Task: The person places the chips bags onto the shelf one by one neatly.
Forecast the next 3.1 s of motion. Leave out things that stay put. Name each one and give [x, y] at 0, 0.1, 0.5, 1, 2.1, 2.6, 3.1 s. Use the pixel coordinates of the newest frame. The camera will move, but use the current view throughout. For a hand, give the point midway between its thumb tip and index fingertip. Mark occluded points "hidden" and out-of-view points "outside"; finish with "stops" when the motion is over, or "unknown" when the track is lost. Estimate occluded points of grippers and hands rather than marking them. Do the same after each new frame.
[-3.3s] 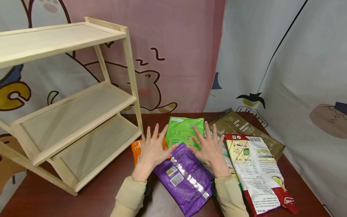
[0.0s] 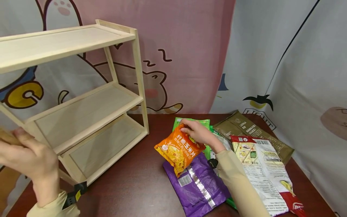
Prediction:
orange chips bag: [179, 149] [181, 151] [178, 158] [177, 154] [173, 121] [163, 68] [95, 28]
right hand: [184, 130] [183, 132] [181, 134] [173, 161] [180, 127] [171, 78] [116, 40]

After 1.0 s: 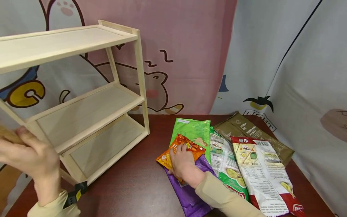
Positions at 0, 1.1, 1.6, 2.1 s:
orange chips bag: [178, 154] [174, 122] [165, 68] [99, 28]
right hand: [173, 162] [181, 127] [173, 78] [120, 40]

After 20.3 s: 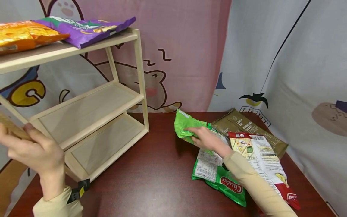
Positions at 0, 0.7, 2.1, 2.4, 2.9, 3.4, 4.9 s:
light green Lay's chips bag: [190, 128] [193, 129] [194, 126] [193, 127] [193, 128] [187, 135] [186, 134]
right hand: [191, 134] [195, 126] [210, 113] [212, 115] [217, 117] [209, 118] [174, 148]

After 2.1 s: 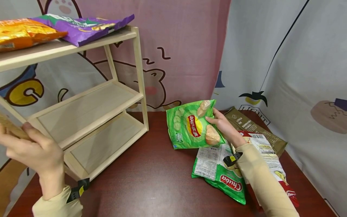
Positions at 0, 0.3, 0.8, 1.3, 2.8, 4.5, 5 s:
light green Lay's chips bag: [194, 125] [193, 125] [193, 127] [186, 134] [185, 133] [178, 136] [183, 143]
right hand: [209, 112] [212, 114] [216, 115] [208, 116] [174, 147] [185, 153] [196, 158]

